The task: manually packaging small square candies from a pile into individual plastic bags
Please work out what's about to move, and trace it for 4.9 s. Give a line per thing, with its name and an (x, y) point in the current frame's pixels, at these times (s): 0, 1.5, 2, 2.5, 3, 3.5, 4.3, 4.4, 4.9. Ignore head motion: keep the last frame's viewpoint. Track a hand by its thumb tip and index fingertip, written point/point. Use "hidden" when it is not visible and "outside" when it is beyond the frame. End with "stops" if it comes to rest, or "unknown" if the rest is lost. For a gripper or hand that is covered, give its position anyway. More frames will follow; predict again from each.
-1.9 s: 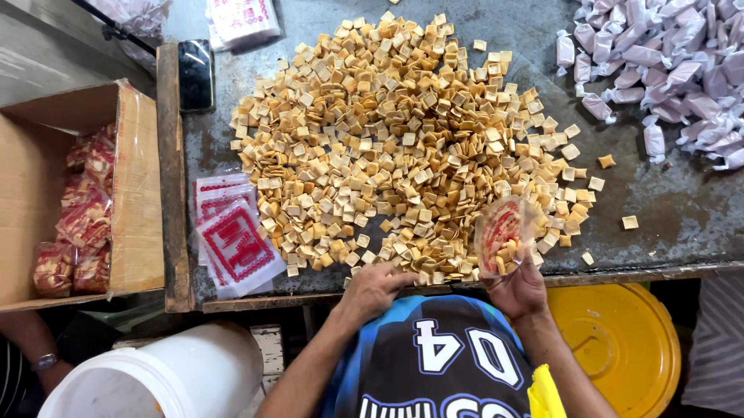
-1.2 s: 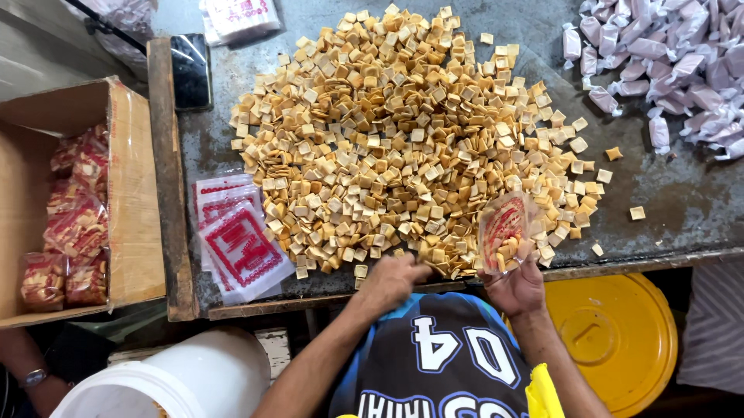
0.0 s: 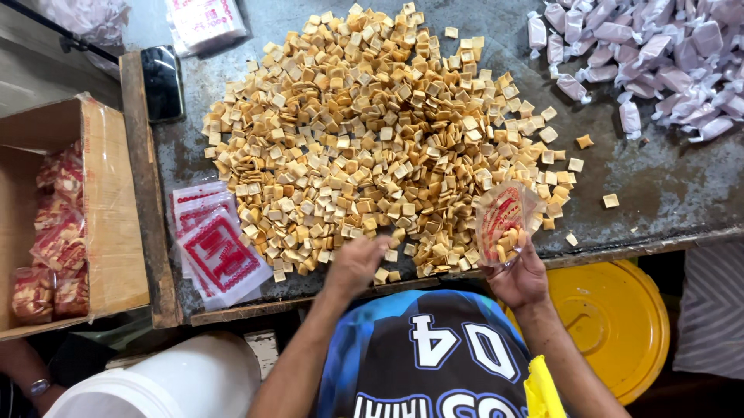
clear plastic bag with red print: (507, 225) (503, 237) (511, 236) (509, 236) (467, 242) (493, 264) (476, 277) (480, 282) (503, 281)
left hand: (383, 249)/(392, 242) (394, 235)/(396, 235) (382, 223)/(381, 212) (364, 214)/(370, 216) (471, 268)/(467, 232) (391, 136)/(402, 132) (356, 144)/(362, 150) (390, 146)/(396, 146) (395, 150)/(393, 136)
right hand: (526, 231)/(507, 220) (520, 260)/(505, 241) (530, 250)/(518, 232) (531, 240)/(515, 229) (481, 250)/(470, 231) (513, 270)/(496, 241) (493, 294)/(472, 269) (493, 310)/(472, 278) (522, 298)/(505, 278)

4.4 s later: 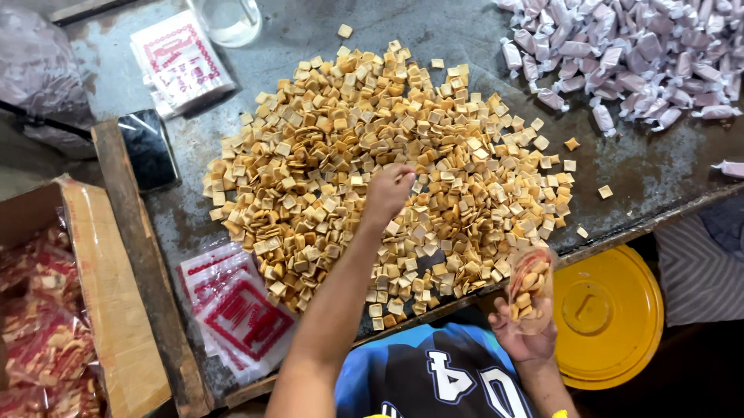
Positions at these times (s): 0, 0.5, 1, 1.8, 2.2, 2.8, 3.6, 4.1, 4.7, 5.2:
clear plastic bag with red print: (530, 288) (541, 281) (546, 261) (553, 265) (547, 271) (552, 278) (492, 222) (505, 238) (477, 255) (432, 263)
handful of square golden candies: hidden (407, 175) hidden hidden (406, 203) (433, 232) (467, 223) (497, 245) (454, 250) (412, 260)
left hand: (412, 175)/(415, 174) (420, 178)/(412, 164) (426, 196)/(420, 195) (427, 192)/(424, 189) (402, 185)/(412, 187) (441, 219)/(443, 222) (466, 230)/(464, 220) (502, 251)/(497, 245) (461, 262)/(459, 256) (415, 273)/(416, 266)
right hand: (552, 312)/(520, 286) (564, 294)/(541, 278) (572, 265)/(532, 248) (574, 276)/(545, 251) (569, 283)/(539, 266) (586, 288)/(540, 259) (516, 241)/(503, 217) (515, 250)/(497, 237) (501, 239)/(471, 251) (459, 253)/(433, 249)

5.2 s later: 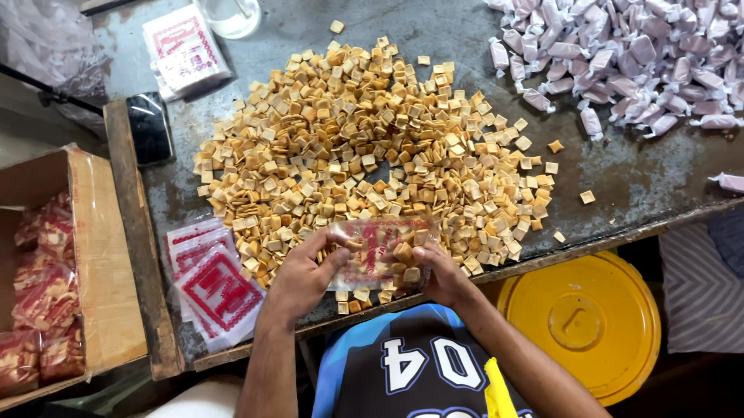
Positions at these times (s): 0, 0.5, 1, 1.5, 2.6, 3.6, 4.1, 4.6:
clear plastic bag with red print: (379, 253) (383, 248) (408, 247) (413, 248) (392, 247) (423, 256) (426, 264) (430, 265)
handful of square golden candies: (348, 245) (349, 237) (370, 245) (371, 244) hidden hidden hidden hidden
left hand: (348, 257)/(352, 252) (353, 243)/(355, 238) (368, 246)/(375, 244) (364, 242)/(367, 239) (364, 264)/(377, 230) (356, 161)/(343, 166) (324, 107)/(328, 112) (342, 126)/(343, 132)
right hand: (413, 248)/(393, 242) (411, 256)/(398, 247) (451, 229)/(420, 241) (458, 228)/(419, 233) (417, 228)/(391, 232) (448, 252)/(422, 241) (453, 262)/(426, 248) (454, 261)/(432, 250)

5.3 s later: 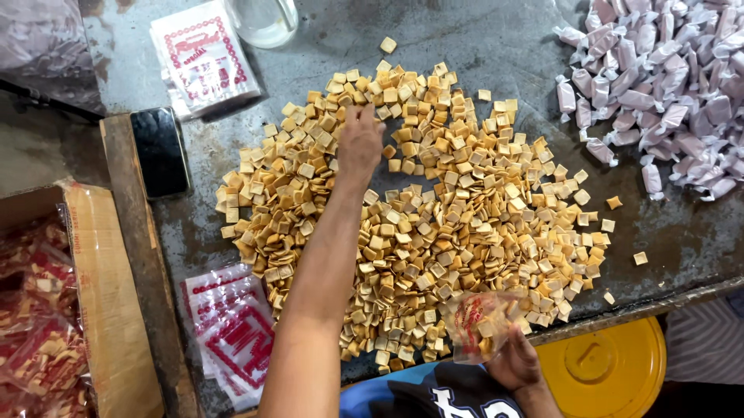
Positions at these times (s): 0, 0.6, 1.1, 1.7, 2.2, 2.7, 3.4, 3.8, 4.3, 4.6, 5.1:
clear plastic bag with red print: (481, 325) (482, 323) (480, 324) (474, 321) (476, 319) (481, 322) (508, 307) (516, 323) (531, 308) (537, 320) (500, 309)
handful of square golden candies: hidden hidden (388, 166) (391, 179) (394, 190) hidden hidden hidden hidden hidden hidden
left hand: (385, 123)/(375, 107) (390, 152)/(386, 154) (402, 165)/(397, 165) (402, 172)/(393, 165) (387, 166)/(405, 171) (419, 172)/(408, 168) (500, 311)/(497, 294) (529, 341)/(535, 299) (449, 141)/(444, 146) (451, 117)/(421, 74) (400, 200)/(397, 186)
right hand: (515, 327)/(483, 301) (513, 324)/(481, 302) (513, 325)/(482, 304) (510, 324)/(476, 301) (511, 322)/(477, 297) (513, 325)/(479, 303) (542, 299)/(508, 301) (510, 321)/(484, 295) (572, 318)/(520, 274) (578, 328)/(540, 295) (535, 314)/(509, 294)

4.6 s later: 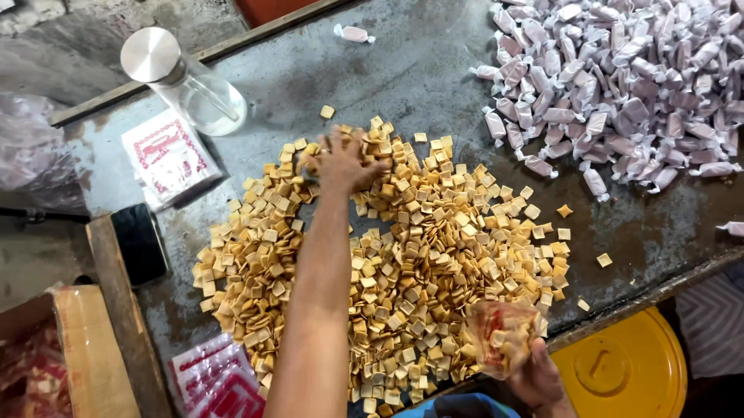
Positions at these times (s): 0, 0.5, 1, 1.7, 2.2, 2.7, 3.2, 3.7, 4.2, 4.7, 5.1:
clear plastic bag with red print: (503, 338) (476, 331) (482, 342) (480, 339) (477, 339) (476, 347) (481, 364) (496, 370) (504, 345) (518, 334) (513, 339)
handful of square golden candies: hidden hidden hidden hidden hidden (364, 239) (362, 237) (360, 235) (384, 216) stops
left hand: (389, 161)/(359, 128) (357, 244)/(354, 231) (395, 194)/(392, 185) (400, 209)/(398, 213) (391, 228)/(386, 228) (348, 219)/(370, 225) (375, 229)/(374, 235) (360, 221)/(369, 215) (379, 195)/(389, 200) (412, 184)/(406, 165) (407, 195)/(409, 183)
right hand: (539, 340)/(505, 311) (507, 332)/(484, 314) (515, 346)/(497, 328) (512, 341)/(490, 323) (507, 341)/(484, 322) (507, 348)/(473, 324) (513, 371)/(480, 342) (526, 379)/(492, 347) (537, 351)/(503, 327) (553, 340)/(520, 318) (550, 343)/(514, 319)

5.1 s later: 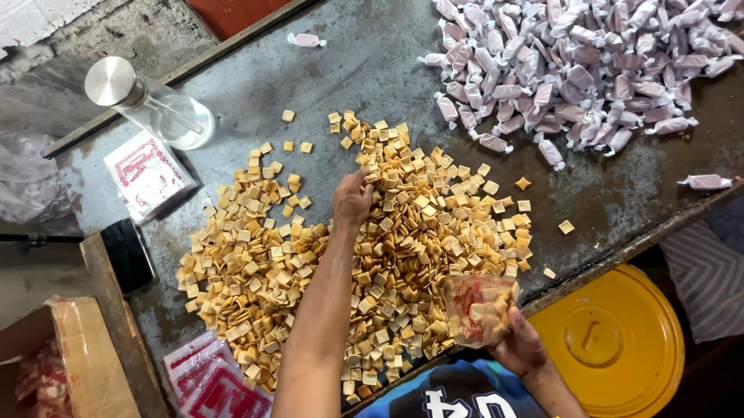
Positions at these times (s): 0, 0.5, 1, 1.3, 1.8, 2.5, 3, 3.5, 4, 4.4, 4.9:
clear plastic bag with red print: (480, 310) (485, 327) (420, 310) (396, 346) (447, 326) (497, 286) (499, 288) (467, 301) (458, 319) (462, 306) (482, 290)
left hand: (371, 184)/(370, 172) (343, 197)/(347, 190) (356, 326)/(365, 315) (386, 385)/(405, 352) (358, 219)/(365, 217) (335, 194)/(329, 185) (372, 206)/(377, 201) (312, 230)/(318, 230) (354, 217)/(350, 221) (359, 244)/(362, 246) (348, 231)/(349, 234)
right hand: (512, 309)/(482, 292) (513, 331)/(484, 309) (448, 312)/(422, 300) (411, 339)/(392, 321) (472, 333)/(442, 302) (525, 285)/(485, 266) (527, 286)/(495, 270) (493, 299)/(462, 281) (483, 319)/(450, 297) (488, 305)/(456, 284) (509, 287)/(471, 271)

